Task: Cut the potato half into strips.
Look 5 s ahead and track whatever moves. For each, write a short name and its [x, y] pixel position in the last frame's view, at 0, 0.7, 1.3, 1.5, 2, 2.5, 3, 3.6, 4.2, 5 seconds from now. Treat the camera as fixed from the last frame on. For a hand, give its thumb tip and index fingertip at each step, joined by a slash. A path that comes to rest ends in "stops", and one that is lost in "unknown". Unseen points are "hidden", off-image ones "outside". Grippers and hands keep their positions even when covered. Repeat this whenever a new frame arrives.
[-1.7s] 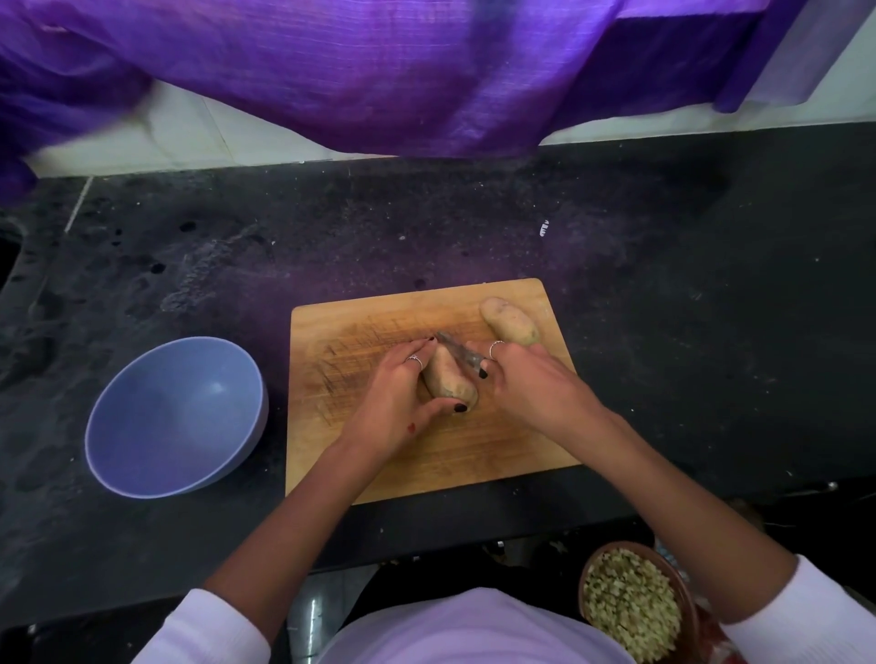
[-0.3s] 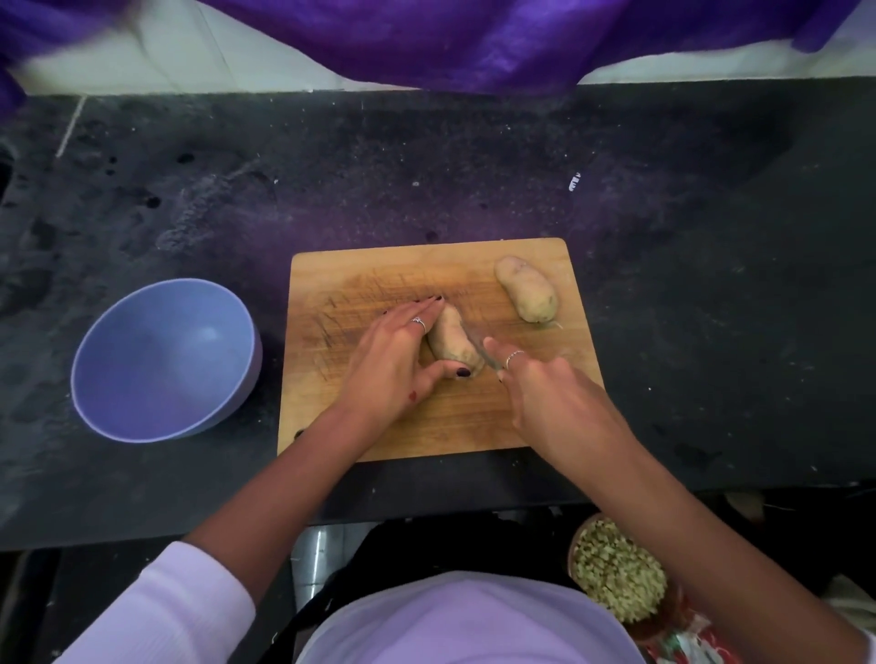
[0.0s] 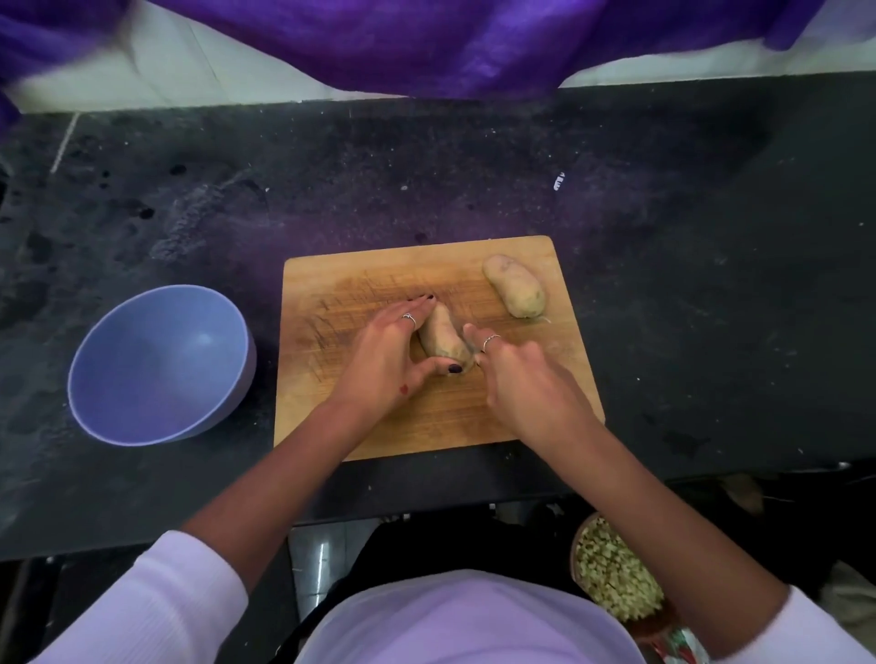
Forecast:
small black-handled knife: [471, 345] [487, 383] [505, 375] [500, 375] [521, 371] [488, 353] [467, 335] [487, 365] [463, 332] [471, 324]
thin narrow potato slice: hidden hidden hidden hidden hidden hidden hidden [457, 328] [461, 290] [461, 290]
left hand: [457, 363]/[429, 294] [457, 363]/[427, 292] [457, 362]/[429, 292] [457, 359]/[429, 289] [457, 358]/[430, 289] [457, 359]/[429, 290] [462, 368]/[428, 292] [454, 364]/[418, 290] [449, 363]/[415, 288] [446, 357]/[410, 286]
right hand: [489, 354]/[465, 309] [498, 391]/[477, 348] [559, 451]/[500, 381] [544, 432]/[485, 368] [527, 378]/[506, 339] [493, 358]/[478, 324] [474, 358]/[463, 308] [514, 418]/[472, 356] [468, 336]/[452, 299] [472, 326]/[459, 295]

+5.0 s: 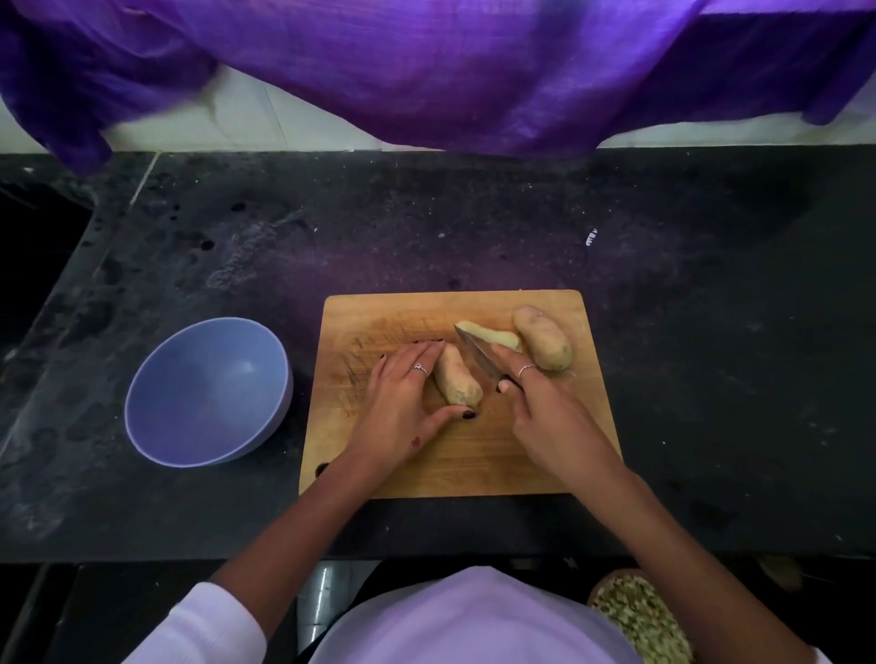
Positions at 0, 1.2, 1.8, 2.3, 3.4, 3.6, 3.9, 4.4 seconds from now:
small black-handled knife: [498, 375] [466, 361] [477, 379] [489, 396] [520, 405] [503, 408] [488, 399] [502, 385]
wide tapered potato slice: hidden hidden hidden hidden [476, 370] [474, 367] [477, 369] [495, 358]
right hand: [499, 378]/[488, 346] [465, 367]/[474, 379] [476, 377]/[486, 390] [489, 396]/[501, 417] [516, 407]/[529, 412] [507, 410]/[515, 429] [483, 394]/[493, 405] [507, 388]/[511, 414]

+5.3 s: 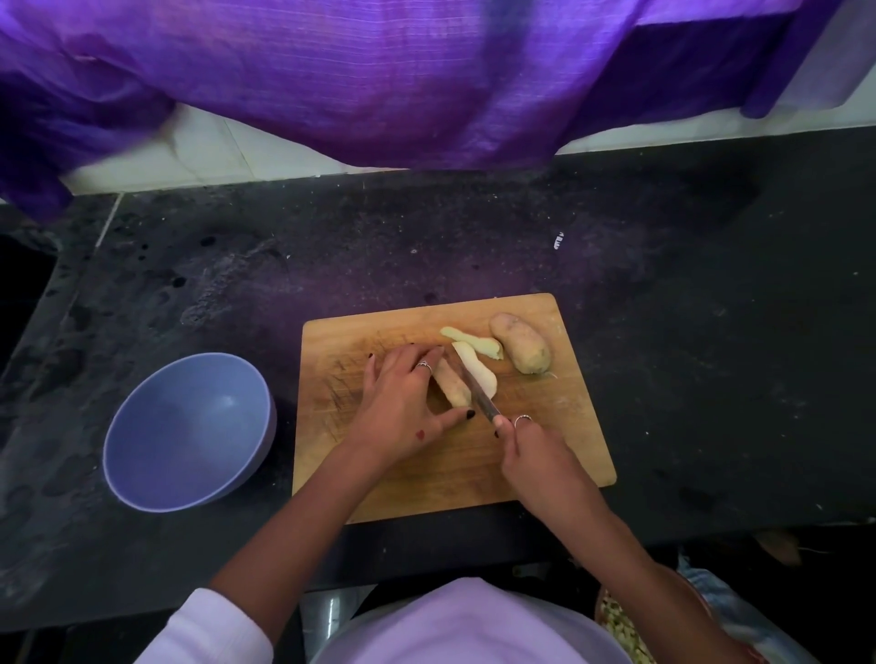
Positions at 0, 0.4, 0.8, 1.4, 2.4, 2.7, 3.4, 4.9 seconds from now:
small black-handled knife: [490, 409] [487, 402] [459, 386] [455, 377] [466, 400] [472, 410] [472, 417] [479, 424]
left hand: [468, 399]/[441, 335] [457, 410]/[423, 336] [452, 415]/[418, 347] [448, 410]/[418, 344] [450, 411]/[419, 344] [452, 411]/[418, 344] [451, 410]/[420, 342] [459, 401]/[439, 339]
right hand: [497, 412]/[502, 446] [494, 402]/[491, 434] [463, 378]/[467, 395] [454, 373]/[466, 392] [466, 398]/[475, 416] [472, 407]/[483, 428] [463, 417]/[476, 433] [489, 423]/[494, 467]

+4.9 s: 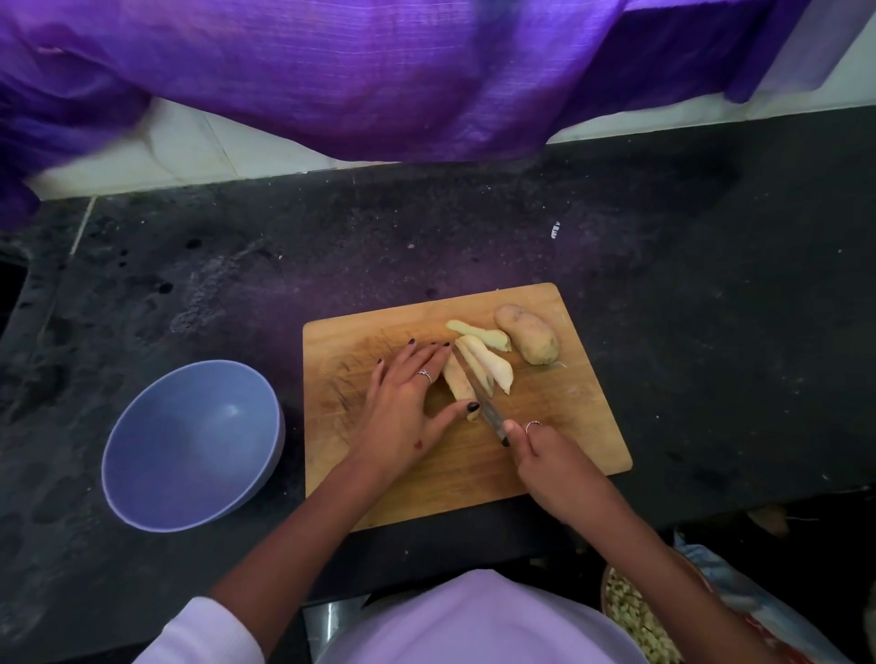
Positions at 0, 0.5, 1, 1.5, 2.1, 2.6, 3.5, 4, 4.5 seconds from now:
small black-handled knife: [494, 418] [504, 405] [504, 395] [482, 396] [477, 379] [476, 376] [456, 356] [464, 369] [469, 376]
wide tapered potato slice: [491, 364] [491, 364] [506, 348] stops
long slim potato slice: [474, 367] [476, 365] [491, 352] stops
left hand: [472, 396]/[446, 334] [485, 412]/[451, 333] [477, 414]/[440, 334] [477, 413]/[426, 331] [474, 408]/[435, 337] [473, 405]/[433, 338] stops
right hand: [504, 416]/[513, 460] [509, 405]/[518, 442] [509, 398]/[512, 423] [484, 393]/[487, 416] [477, 377]/[485, 407] [477, 374]/[486, 402] [457, 358]/[469, 381] [465, 389]/[474, 393] [471, 387]/[477, 398]

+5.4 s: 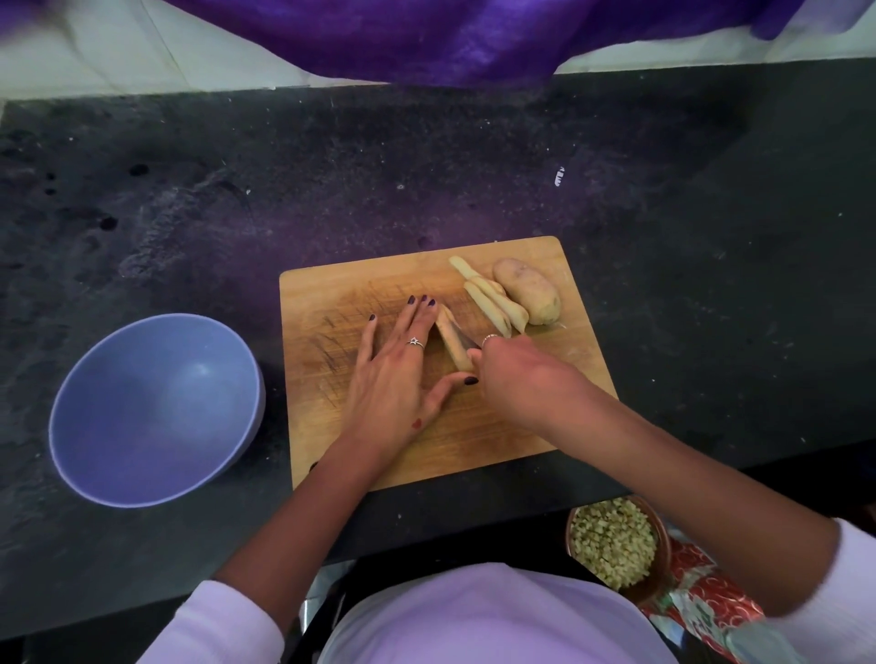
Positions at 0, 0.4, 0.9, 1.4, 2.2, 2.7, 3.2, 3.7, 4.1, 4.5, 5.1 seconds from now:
small black-handled knife: [474, 346] [484, 353] [496, 362] [498, 369] [494, 369] [493, 372] [498, 380] [491, 385] [492, 388] [494, 387] [518, 399]
potato half: [454, 341] [457, 341] [459, 340] [459, 340] [461, 340] [468, 355] stops
left hand: [473, 366]/[431, 292] [480, 367]/[432, 293] [480, 367]/[434, 292] [481, 366]/[433, 295] [482, 367]/[435, 298] [479, 371]/[467, 317] [482, 374]/[468, 315] [489, 395]/[470, 317] [490, 396]/[470, 317] [492, 401]/[472, 315] [488, 390]/[477, 311]
right hand: [479, 369]/[479, 362] [491, 376]/[499, 372] [507, 391]/[501, 376] [510, 394]/[502, 379] [501, 393]/[502, 385] [517, 407]/[502, 381] [506, 400]/[506, 392] [487, 386]/[493, 395] [488, 388]/[494, 389] [491, 392]/[493, 388] [516, 424]/[532, 401]

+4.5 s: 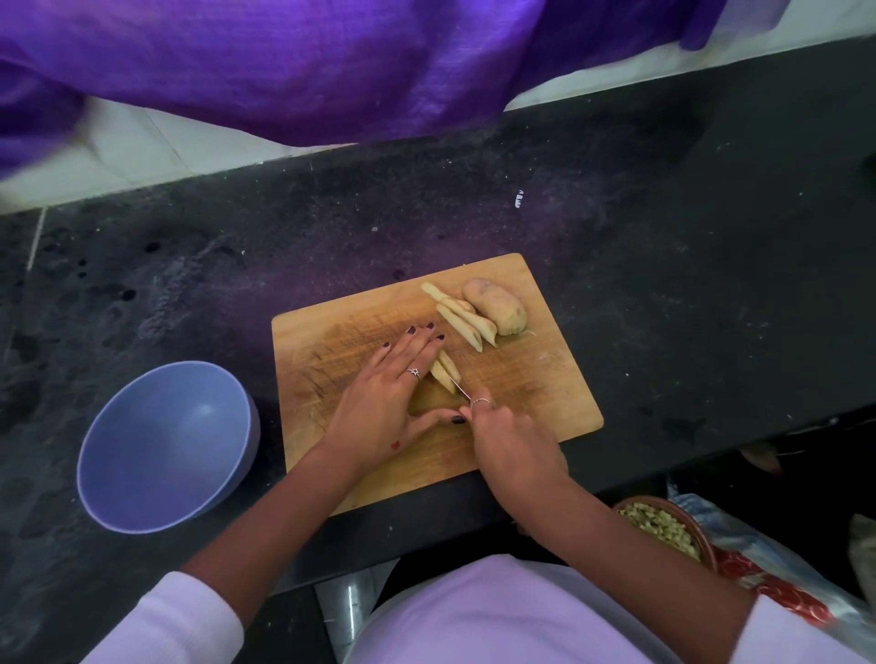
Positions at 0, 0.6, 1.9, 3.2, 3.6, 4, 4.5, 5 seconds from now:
small black-handled knife: [468, 397] [493, 406] [490, 379] [497, 354] [455, 379] [447, 369] [463, 351] [475, 370]
potato half: [441, 374] [436, 375] [442, 354] [428, 375] [418, 379] [419, 379] [431, 374] [421, 380]
broad oval potato slice: [450, 366] [453, 366] [462, 341] [446, 345] [446, 345] [443, 346] [440, 337] [443, 338]
left hand: [462, 408]/[441, 333] [456, 398]/[444, 329] [468, 379]/[428, 303] [461, 399]/[408, 332] [454, 403]/[397, 343] [453, 401]/[396, 343] [461, 391]/[416, 328] [446, 393]/[410, 330]
right hand: [463, 401]/[470, 398] [494, 430]/[508, 406] [492, 379]/[497, 394] [494, 353]/[500, 359] [455, 380]/[453, 381] [472, 389]/[449, 355] [462, 352]/[465, 335] [472, 370]/[481, 366]

